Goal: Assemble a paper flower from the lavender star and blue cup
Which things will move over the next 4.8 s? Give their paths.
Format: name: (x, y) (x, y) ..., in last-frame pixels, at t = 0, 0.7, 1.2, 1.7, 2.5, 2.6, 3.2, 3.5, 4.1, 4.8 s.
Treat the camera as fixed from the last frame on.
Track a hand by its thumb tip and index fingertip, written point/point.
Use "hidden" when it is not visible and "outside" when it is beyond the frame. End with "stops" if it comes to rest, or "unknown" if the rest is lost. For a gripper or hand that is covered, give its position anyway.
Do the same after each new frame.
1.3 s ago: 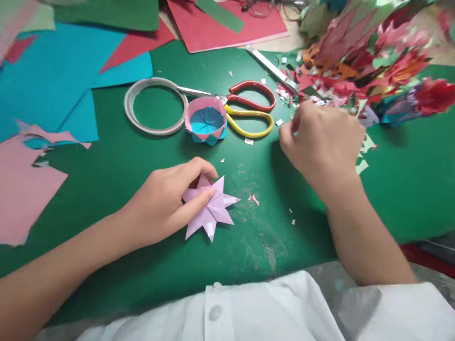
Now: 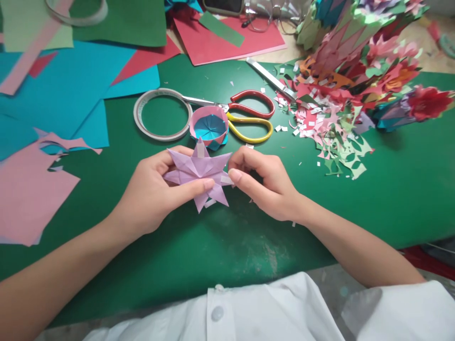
lavender paper star: (202, 176) (210, 198) (208, 199) (209, 199) (211, 197) (211, 197) (215, 196) (202, 202) stops
blue paper cup with pink rim: (210, 127) (210, 127) (210, 127) (210, 127) (210, 127) (210, 127) (210, 127) (208, 127) (216, 190) (219, 187)
left hand: (215, 181)/(205, 166) (219, 189)/(211, 171) (218, 195)/(209, 174) (218, 192)/(209, 174) (219, 187)/(209, 173) (219, 185)/(209, 173) (215, 187)/(222, 165) (201, 175)/(209, 164) (213, 199)/(213, 163) (181, 158)/(181, 154)
right hand: (226, 175)/(237, 185) (228, 182)/(232, 185) (225, 185)/(229, 195) (229, 185)/(230, 197) (314, 108)/(316, 118) (315, 113)/(314, 122) (275, 120)/(268, 123) (232, 140)/(221, 130) (240, 171)/(238, 189) (221, 213)/(221, 171)

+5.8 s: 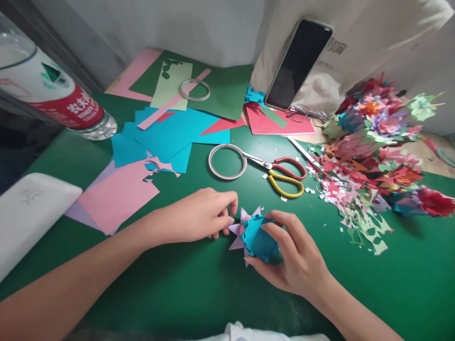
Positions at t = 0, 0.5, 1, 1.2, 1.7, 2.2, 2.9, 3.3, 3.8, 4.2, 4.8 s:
lavender paper star: (241, 232) (239, 235) (239, 236) (239, 236) (239, 239) (239, 242) (251, 222) (265, 208) (270, 192) (286, 187) (278, 177)
blue paper cup with pink rim: (260, 238) (258, 238) (259, 239) (258, 239) (259, 239) (259, 238) (266, 238) (268, 229) (273, 209) (272, 190) (274, 190)
left hand: (235, 217)/(234, 222) (232, 220)/(233, 226) (238, 228)/(235, 226) (237, 227)/(234, 224) (243, 229)/(244, 228) (245, 231)/(247, 226) (251, 221)/(256, 205) (264, 225)/(257, 203) (263, 208)/(248, 182) (270, 182)/(258, 164) (271, 190)/(256, 170)
right hand: (250, 255)/(260, 230) (249, 254)/(258, 230) (250, 252)/(257, 230) (250, 252)/(258, 230) (248, 252)/(257, 230) (249, 252)/(256, 230) (254, 249)/(270, 230) (258, 238)/(276, 229) (262, 229)/(288, 210) (313, 174)/(285, 184) (278, 206)/(274, 183)

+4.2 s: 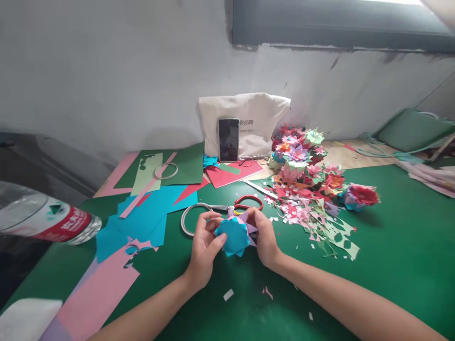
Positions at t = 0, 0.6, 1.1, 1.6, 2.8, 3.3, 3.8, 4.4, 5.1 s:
lavender paper star: (245, 228) (239, 219) (238, 226) (242, 231) (242, 251) (240, 257) (240, 257) (238, 251) (240, 245)
blue paper cup with pink rim: (233, 236) (236, 234) (238, 235) (232, 243) (227, 256) (225, 261) (224, 258) (222, 256) (226, 252)
left hand: (227, 231)/(218, 218) (234, 236)/(221, 221) (233, 242)/(222, 222) (225, 236)/(225, 221) (221, 248)/(229, 234) (222, 248)/(229, 236) (221, 246)/(228, 235) (219, 241)/(225, 233) (222, 238)/(225, 230)
right hand: (257, 211)/(246, 225) (237, 250)/(236, 228) (236, 249)/(237, 227) (263, 233)/(241, 224) (238, 237)/(243, 235) (238, 247)/(244, 254) (237, 244)/(243, 253) (244, 232)/(249, 240) (257, 223)/(250, 229)

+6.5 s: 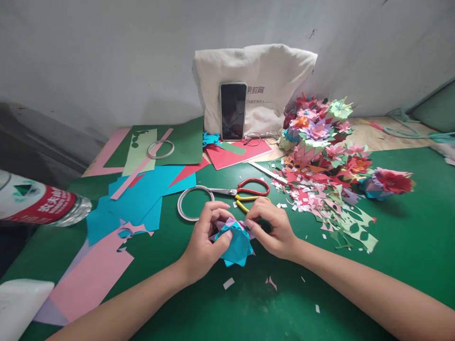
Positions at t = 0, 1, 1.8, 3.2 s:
lavender paper star: (233, 225) (235, 226) (235, 224) (239, 216)
blue paper cup with pink rim: (235, 242) (235, 243) (233, 242) (240, 230)
right hand: (249, 219)/(249, 229) (256, 239)/(247, 242) (247, 235)/(239, 235) (244, 229)/(243, 208)

